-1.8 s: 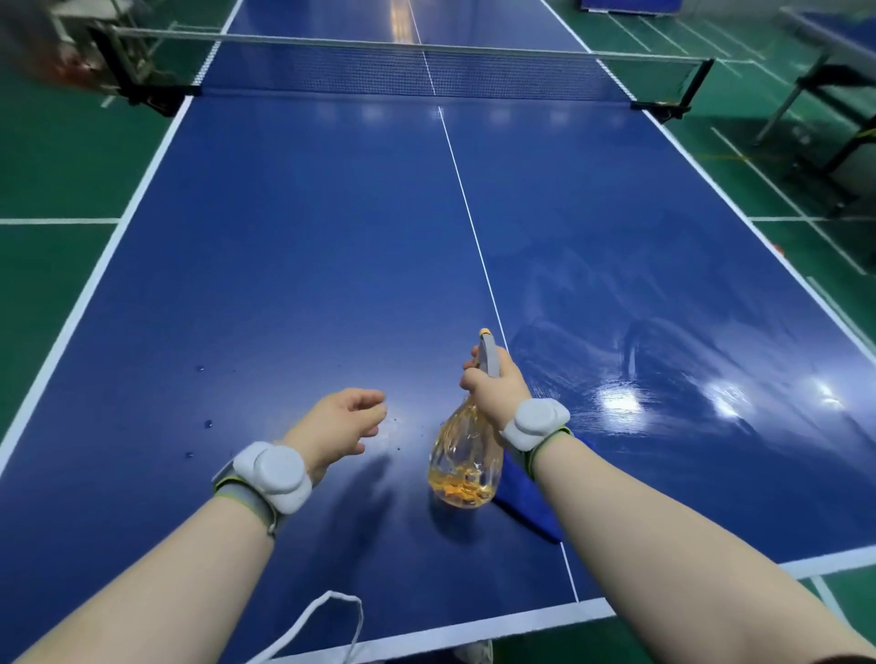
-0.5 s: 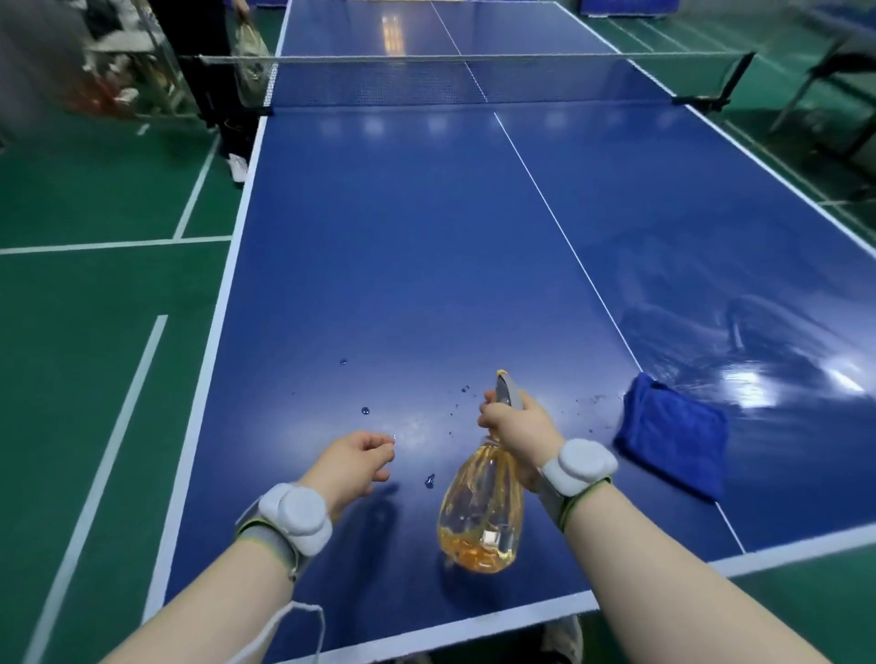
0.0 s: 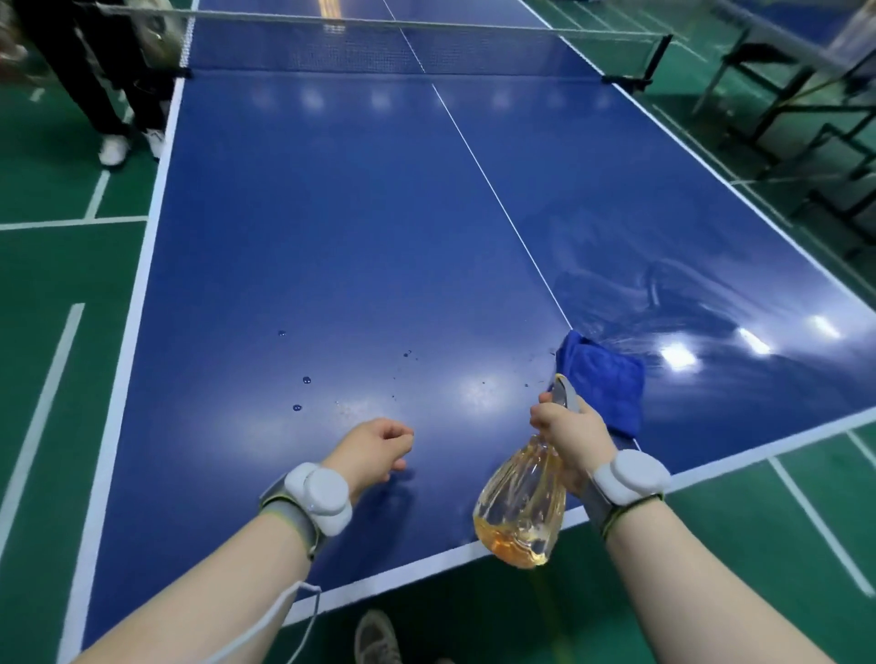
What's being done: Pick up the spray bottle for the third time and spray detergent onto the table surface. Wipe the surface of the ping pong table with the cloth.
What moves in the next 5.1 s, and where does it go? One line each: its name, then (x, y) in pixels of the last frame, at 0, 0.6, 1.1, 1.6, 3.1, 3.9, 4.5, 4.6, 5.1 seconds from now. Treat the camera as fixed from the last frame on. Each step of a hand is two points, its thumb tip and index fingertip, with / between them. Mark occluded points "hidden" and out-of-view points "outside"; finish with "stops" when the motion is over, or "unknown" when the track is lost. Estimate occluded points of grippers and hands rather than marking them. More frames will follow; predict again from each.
clear amber spray bottle: (527, 493) (528, 620) (305, 582) (194, 449) (195, 340) stops
folded blue cloth: (604, 381) (604, 381) (604, 381) (604, 381) (604, 381) (544, 383) (575, 423) (620, 424) (548, 451)
left hand: (409, 439)/(415, 436) (442, 536)/(447, 526) (295, 576)/(305, 524) (209, 478)/(204, 427) (391, 405)/(380, 370) (415, 416)/(424, 392) (416, 425)/(421, 392) (417, 427)/(421, 394) (392, 448)/(397, 419)
right hand: (532, 417)/(540, 404) (510, 531)/(503, 501) (296, 485)/(312, 466) (198, 448)/(276, 382) (540, 403)/(545, 387) (518, 398)/(528, 363) (550, 442)/(559, 402) (592, 439)/(610, 404) (513, 470)/(533, 429)

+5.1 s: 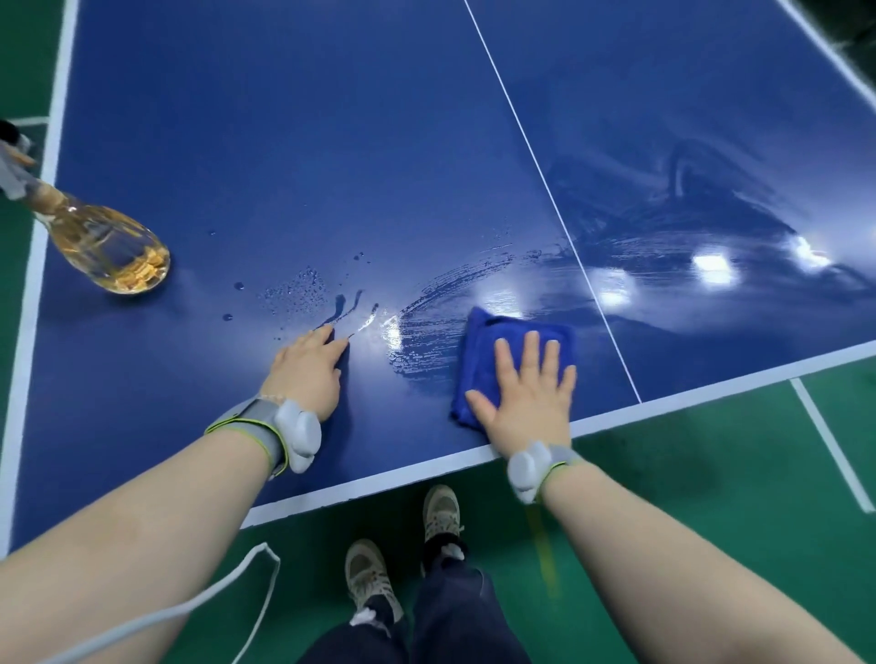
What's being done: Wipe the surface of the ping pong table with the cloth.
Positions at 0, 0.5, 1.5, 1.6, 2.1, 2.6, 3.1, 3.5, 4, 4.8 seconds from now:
folded blue cloth: (513, 370) (522, 381) (455, 314) (528, 289) (517, 243) (354, 289) (580, 212) (399, 212) (452, 182) (356, 177)
left hand: (332, 364)/(343, 333) (309, 372)/(329, 345) (268, 328)/(289, 312) (277, 317)/(294, 293) (272, 295)/(293, 270) (270, 270)/(289, 260) (279, 250)/(287, 219) (273, 244)/(288, 221) (267, 217)/(283, 210) (276, 199)/(295, 180)
right hand: (471, 390)/(503, 345) (482, 405)/(513, 354) (423, 340)/(442, 288) (491, 309)/(522, 267) (475, 259)/(514, 222) (347, 324)/(332, 277) (543, 222)/(580, 195) (358, 242)/(373, 193) (423, 206)/(430, 167) (334, 210)/(327, 168)

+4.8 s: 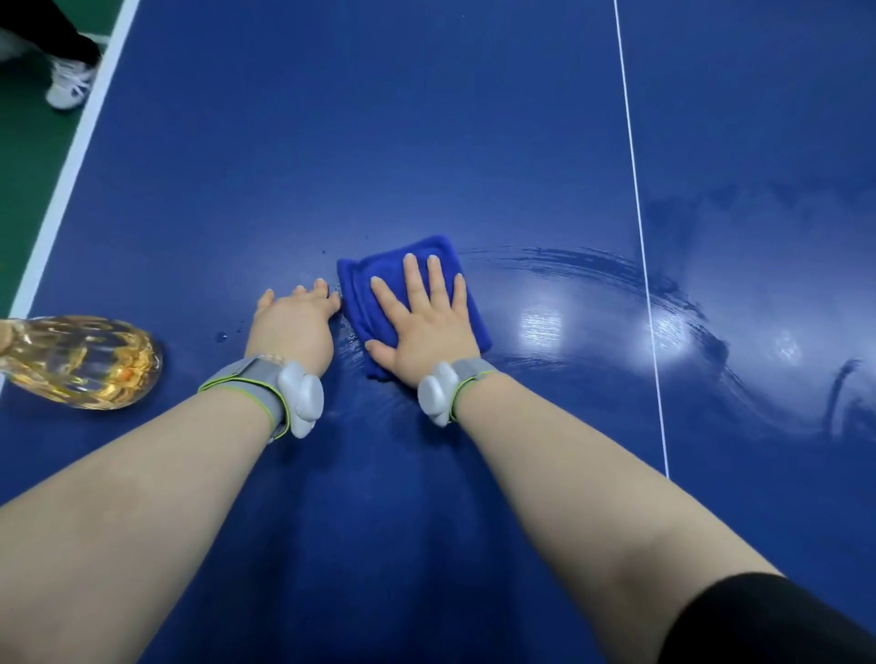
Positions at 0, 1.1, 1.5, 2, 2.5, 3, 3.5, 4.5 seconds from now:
folded blue cloth: (412, 304) (428, 232) (490, 211) (613, 195) (376, 208) (624, 188) (375, 252) (406, 355)
left hand: (303, 324)/(337, 287) (304, 272)/(326, 241) (301, 270)/(325, 244) (303, 266)/(326, 247) (307, 265)/(328, 238) (299, 274)/(328, 244) (275, 301)/(293, 262) (177, 438)/(206, 391)
right hand: (373, 343)/(380, 280) (388, 257)/(402, 201) (457, 228)/(466, 182) (567, 194)/(611, 171) (350, 238)/(343, 191) (587, 193)/(624, 169) (334, 283)/(344, 226) (354, 368)/(391, 317)

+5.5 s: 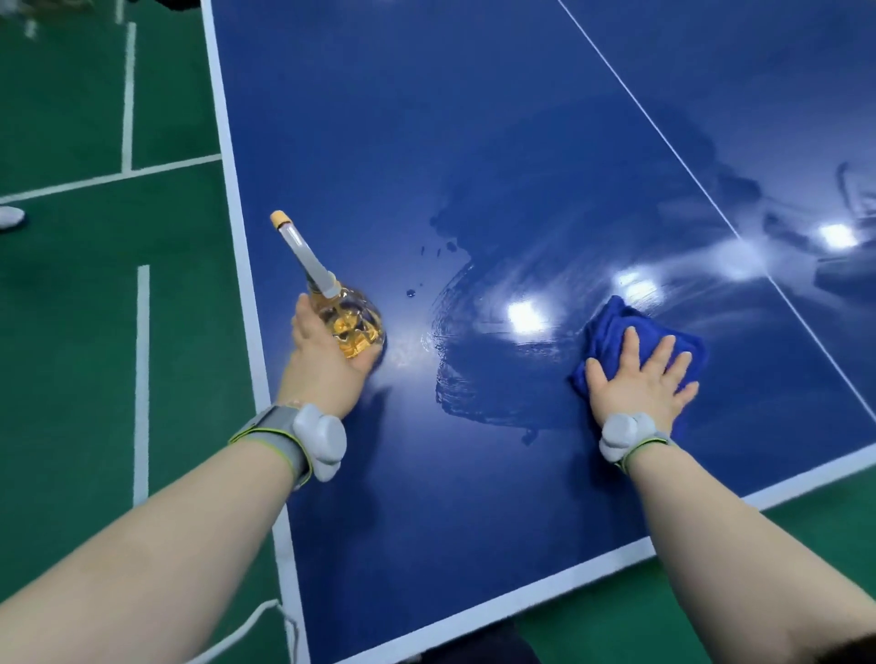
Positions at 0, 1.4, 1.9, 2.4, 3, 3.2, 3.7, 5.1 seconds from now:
clear amber spray bottle: (339, 312) (358, 267) (401, 229) (402, 216) (398, 220) (401, 220) (415, 230) (408, 226)
folded blue cloth: (638, 359) (584, 500) (521, 365) (524, 547) (379, 343) (377, 424) (365, 505) (299, 311)
left hand: (377, 344)/(306, 291) (364, 285)/(366, 242) (418, 219)/(446, 186) (414, 210)/(450, 175) (403, 233)/(418, 207) (402, 240)/(414, 204) (358, 274)/(366, 255) (390, 177)/(400, 170)
right hand: (591, 363)/(635, 334) (547, 444)/(613, 476) (480, 341)/(534, 328) (499, 494)/(557, 529) (350, 314)/(402, 315) (358, 387)/(412, 406) (365, 440)/(408, 495) (269, 268)/(333, 293)

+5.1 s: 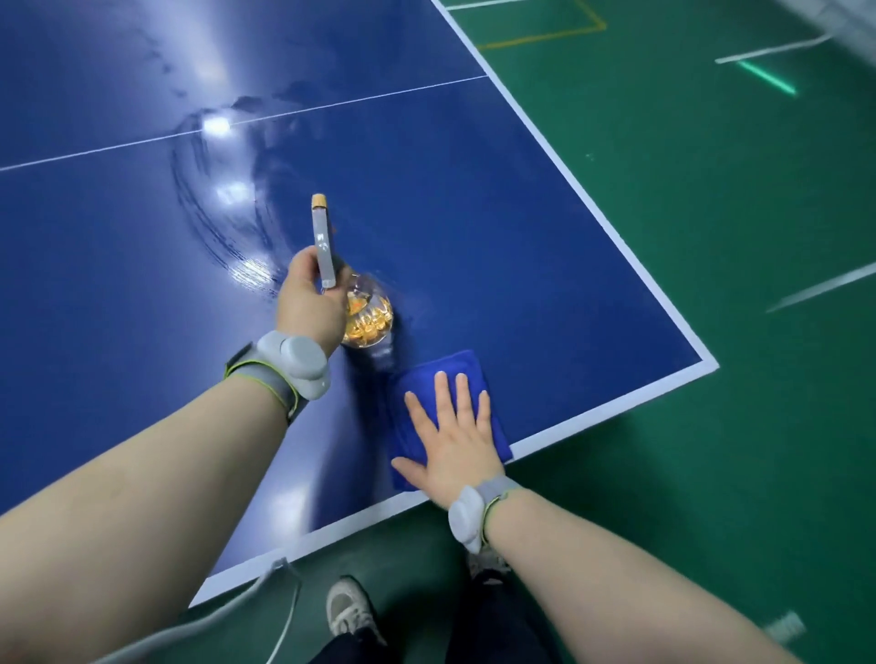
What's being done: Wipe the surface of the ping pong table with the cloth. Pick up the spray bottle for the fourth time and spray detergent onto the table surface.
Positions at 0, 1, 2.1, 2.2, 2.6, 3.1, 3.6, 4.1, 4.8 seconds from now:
clear amber spray bottle: (355, 301) (164, 368) (167, 333) (167, 333) (167, 333) (167, 333) (167, 333) (145, 321) (39, 391)
folded blue cloth: (443, 415) (306, 454) (316, 387) (379, 355) (436, 303) (287, 320) (360, 257) (260, 326) (261, 325)
left hand: (346, 268)/(342, 256) (137, 373)/(105, 346) (189, 381)/(143, 407) (184, 373)/(147, 402) (154, 399)/(181, 353) (154, 404)/(186, 359) (166, 355)/(126, 388) (123, 313)/(104, 268) outside
right hand: (397, 455)/(414, 391) (249, 501)/(271, 425) (281, 427)/(282, 366) (335, 382)/(350, 327) (376, 315)/(417, 278) (253, 353)/(253, 301) (309, 273)/(338, 232) (202, 361)/(218, 303) outside

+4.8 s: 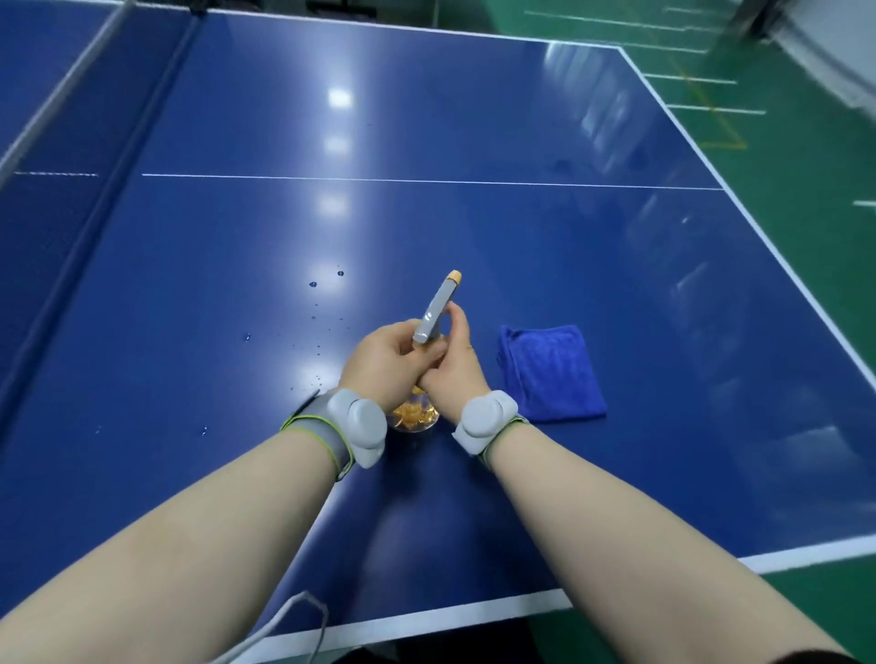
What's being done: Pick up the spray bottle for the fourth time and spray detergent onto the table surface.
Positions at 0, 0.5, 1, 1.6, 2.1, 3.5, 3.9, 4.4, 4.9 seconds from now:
clear amber spray bottle: (418, 383) (439, 355) (348, 384) (195, 455) (280, 523) outside outside outside outside
left hand: (446, 342)/(447, 347) (418, 343)/(390, 317) (321, 341)/(306, 329) (174, 440)/(184, 407) (261, 558)/(281, 496) outside outside outside outside
right hand: (415, 361)/(438, 306) (431, 289)/(440, 290) (322, 326)/(328, 323) (126, 394)/(156, 365) (274, 452)/(289, 418) outside outside outside outside

